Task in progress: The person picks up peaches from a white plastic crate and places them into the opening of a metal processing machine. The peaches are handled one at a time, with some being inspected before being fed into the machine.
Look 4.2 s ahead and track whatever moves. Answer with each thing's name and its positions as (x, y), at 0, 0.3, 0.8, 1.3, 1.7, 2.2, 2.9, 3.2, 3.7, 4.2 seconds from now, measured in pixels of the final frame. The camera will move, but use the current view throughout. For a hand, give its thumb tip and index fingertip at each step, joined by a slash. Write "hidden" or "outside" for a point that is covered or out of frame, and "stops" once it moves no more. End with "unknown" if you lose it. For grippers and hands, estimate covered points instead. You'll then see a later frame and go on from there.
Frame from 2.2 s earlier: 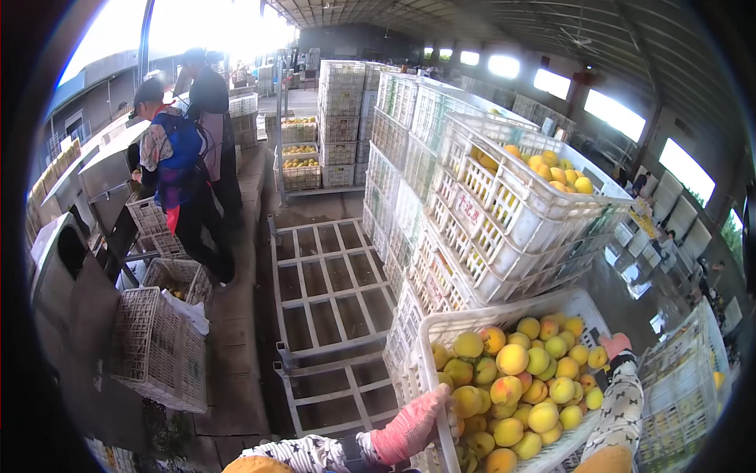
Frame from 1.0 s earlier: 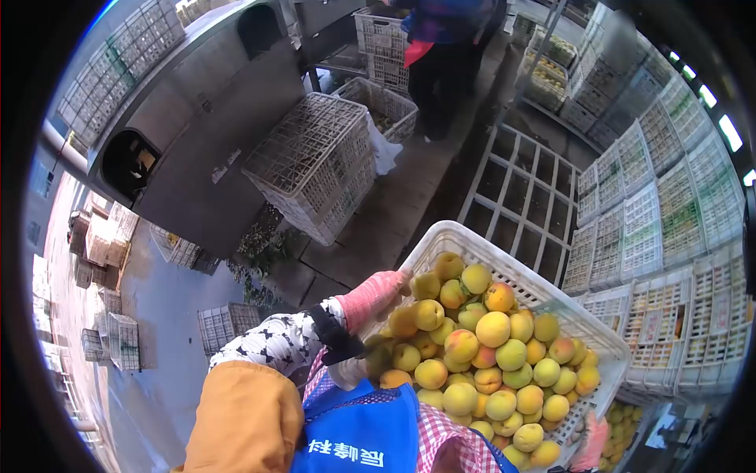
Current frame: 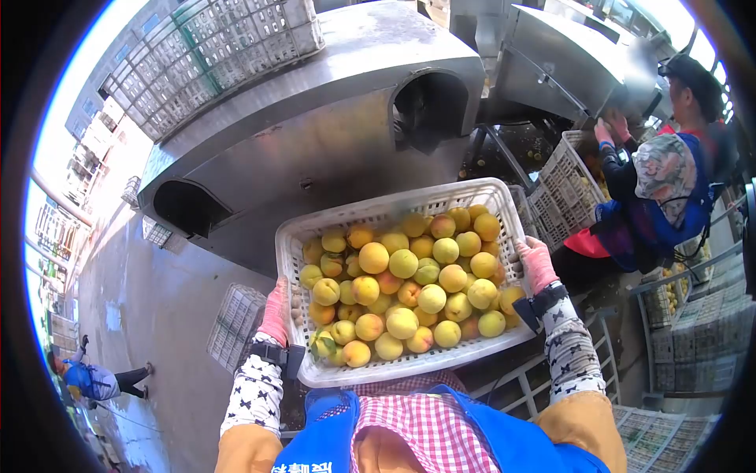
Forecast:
white plastic crate of peaches: (404, 284) (403, 267) (407, 267) (403, 241) stops
pale yellow peach: (482, 293) (482, 293) (495, 266) (458, 264) (461, 264) (459, 176) hidden hidden hidden hidden
greenish yellow peach: hidden hidden hidden hidden hidden hidden (401, 226) (406, 191) (425, 140) hidden
golden peach: hidden hidden hidden hidden hidden hidden hidden (383, 223) (393, 179) (396, 177)
left hand: (281, 276)/(295, 293) (300, 250)/(311, 268) (304, 255)/(301, 264) (390, 201)/(413, 223) (403, 206)/(406, 183) (389, 195)/(393, 191) (386, 237)/(390, 213) (380, 203)/(395, 207) (400, 176)/(402, 166) (391, 175)/(396, 172)
right hand: (516, 239)/(511, 244) (495, 199)/(493, 205) (473, 240)/(474, 218) (406, 235)/(416, 193) (412, 223)/(433, 187) (416, 147)/(440, 121) (402, 239)/(403, 211) (401, 189)/(412, 180) (414, 147)/(434, 126) (390, 191)/(400, 150)

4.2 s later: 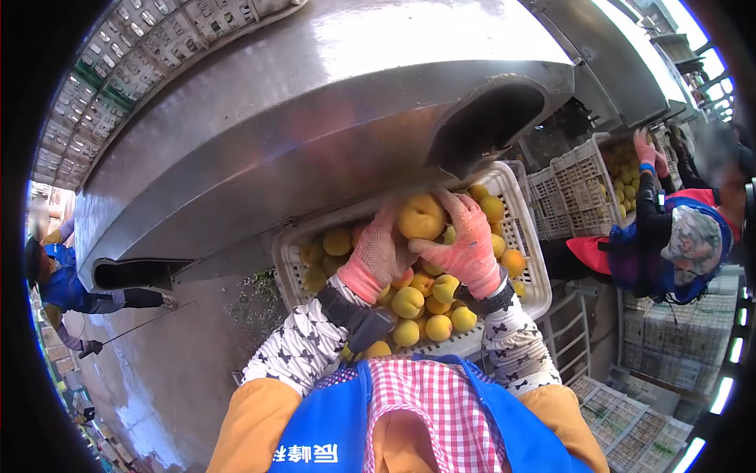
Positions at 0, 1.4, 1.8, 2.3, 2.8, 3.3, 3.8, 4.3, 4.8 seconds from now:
greenish yellow peach: hidden (465, 228) (465, 148) hidden hidden hidden hidden hidden hidden
yellow peach: hidden (425, 222) (420, 203) (431, 198) hidden hidden hidden hidden hidden
golden peach: hidden (416, 268) (418, 251) (419, 251) (411, 243) (444, 228) (454, 144) hidden hidden
pale yellow peach: hidden hidden hidden hidden hidden hidden hidden (431, 259) (471, 230)
left hand: (414, 213)/(414, 196) (404, 217)/(436, 217) (398, 192)/(429, 197) (414, 198)/(432, 193) (413, 234)/(407, 201) (430, 207)/(447, 200) (404, 257)/(392, 231) (401, 281)/(415, 250) (420, 219)/(438, 204)
right hand: (415, 245)/(433, 185) (459, 258)/(478, 203) (451, 157)/(482, 123) (438, 219)/(452, 168) (440, 135)/(465, 112) (438, 256)/(453, 192) (442, 150)/(465, 134) (428, 272)/(439, 241) (478, 253)/(483, 202)

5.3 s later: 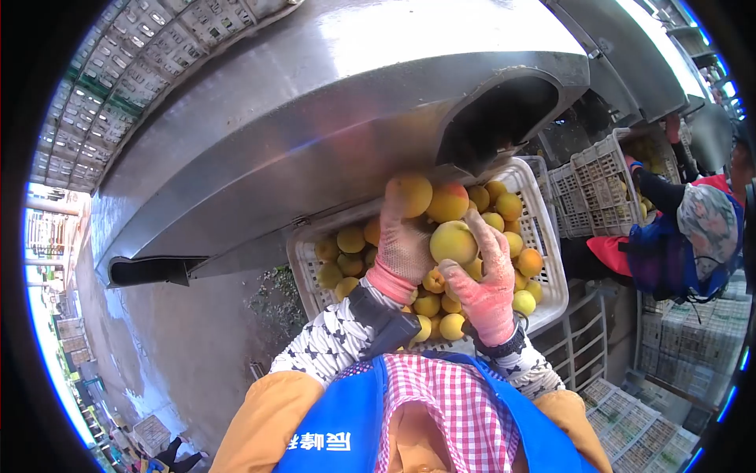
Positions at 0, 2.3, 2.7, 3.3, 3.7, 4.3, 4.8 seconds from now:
red-blushed peach: (446, 201) (429, 202) (455, 207) (468, 127) hidden hidden hidden
yellow peach: hidden hidden hidden hidden (455, 287) (498, 208) (484, 190)
greenish yellow peach: hidden hidden hidden hidden hidden (410, 247) (427, 195)
left hand: (392, 185)/(442, 177) (423, 206)/(426, 184) (443, 208)/(451, 180) (417, 235)/(409, 211) (388, 271)/(398, 241) (412, 262)/(411, 251) (395, 178)/(444, 188)
right hand: (441, 272)/(471, 217) (467, 146)/(494, 100) (458, 234)/(472, 175) (454, 141)/(477, 123) (459, 290)/(457, 255) (521, 211)/(492, 194) (471, 203)/(498, 154)

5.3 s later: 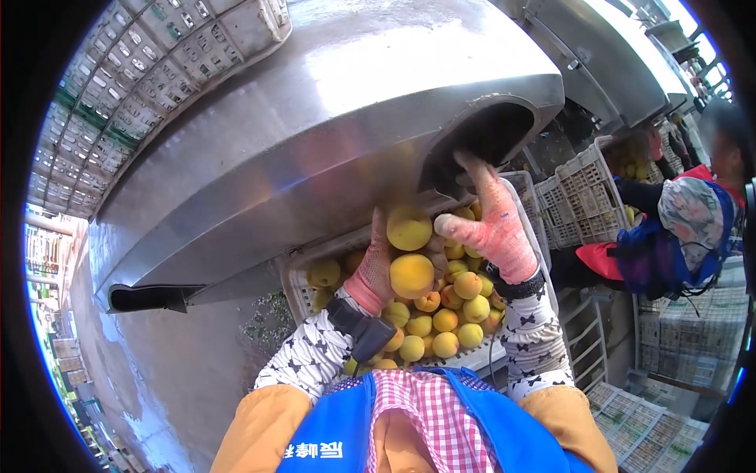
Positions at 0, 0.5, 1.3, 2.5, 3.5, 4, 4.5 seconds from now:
yellow peach: hidden hidden hidden hidden (439, 247) (455, 201) hidden
golden peach: hidden hidden hidden hidden (397, 278) (397, 236) (371, 240)
pale green-yellow peach: hidden hidden hidden hidden (391, 311) (402, 277) (382, 283)
orange peach: hidden hidden hidden hidden (416, 277) (421, 230) (412, 234)
left hand: (369, 203)/(433, 220) (388, 234)/(415, 239) (417, 273)/(409, 254) (380, 357)/(405, 327) (392, 269)/(417, 272) (382, 232)/(413, 224) (331, 226)/(400, 230)
right hand: (438, 213)/(459, 155) (432, 157)/(452, 138) (429, 161)/(457, 143) (445, 179)/(472, 148) (442, 262)/(439, 221) (447, 218)/(467, 179) (432, 215)/(455, 157)

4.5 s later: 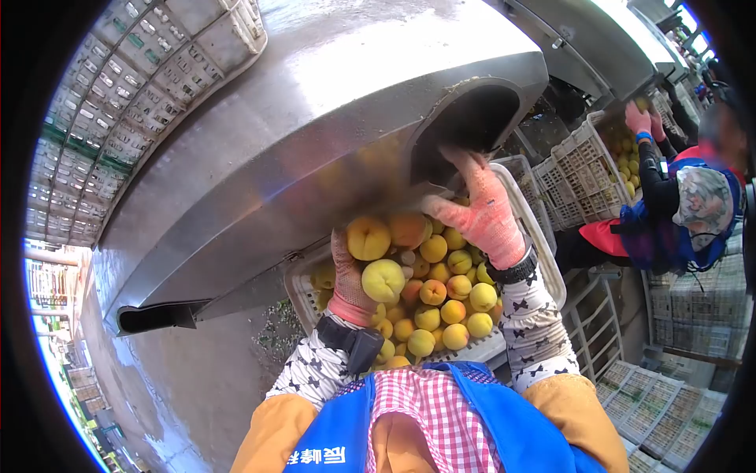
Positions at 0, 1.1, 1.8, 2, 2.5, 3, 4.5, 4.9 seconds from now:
golden peach: (367, 238) (407, 229) (434, 129) hidden hidden hidden hidden hidden
pale green-yellow peach: (383, 280) (403, 278) (416, 256) (409, 250) (434, 152) hidden hidden hidden
golden peach: hidden hidden hidden hidden hidden hidden (411, 265) (412, 245)
yellow peach: hidden hidden hidden hidden hidden hidden (411, 298) (413, 283)
left hand: (326, 228)/(396, 225) (374, 204)/(419, 211) (392, 222)/(412, 213) (407, 230)/(406, 207) (413, 234)/(414, 227) (404, 295)/(406, 272) (394, 256)/(420, 267) (382, 236)/(421, 230)
right hand: (425, 207)/(442, 147) (429, 236)/(432, 172) (419, 155)/(447, 114) (422, 259)/(426, 200) (428, 166)/(446, 133) (473, 244)/(477, 219) (450, 225)/(463, 208) (472, 227)/(449, 234)

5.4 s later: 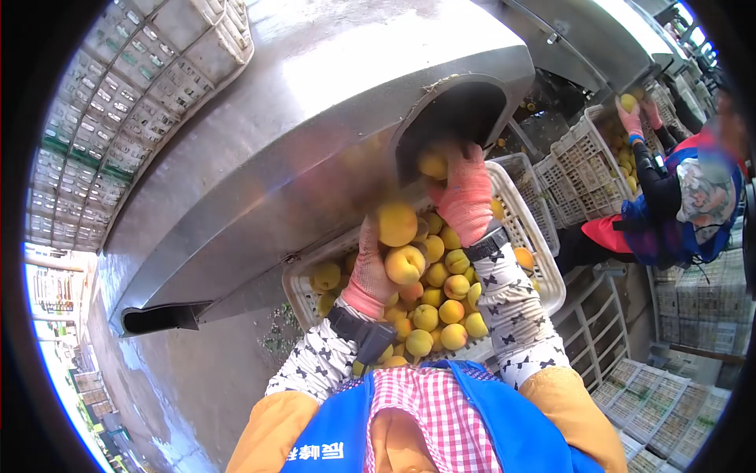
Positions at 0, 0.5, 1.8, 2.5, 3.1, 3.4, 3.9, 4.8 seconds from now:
yellow peach: (405, 265) (406, 270) (434, 162) hidden hidden hidden hidden hidden
golden peach: hidden hidden hidden (472, 207) (432, 154) (436, 147) (435, 157) (425, 125)
orange-yellow peach: hidden hidden hidden hidden hidden hidden (398, 284) (390, 253)
left hand: (363, 216)/(407, 215) (371, 218)/(414, 225) (394, 227)/(405, 221) (432, 272)/(430, 245) (420, 311)/(418, 275) (420, 313)/(410, 279) (404, 290)/(398, 277) (364, 247)/(401, 247)
right hand: (428, 185)/(443, 143) (419, 191)/(432, 135) (420, 170)/(438, 138) (475, 218)/(477, 195) (431, 177)/(451, 132) (430, 161)/(450, 131) (423, 171)/(448, 130) (415, 156)/(447, 110)

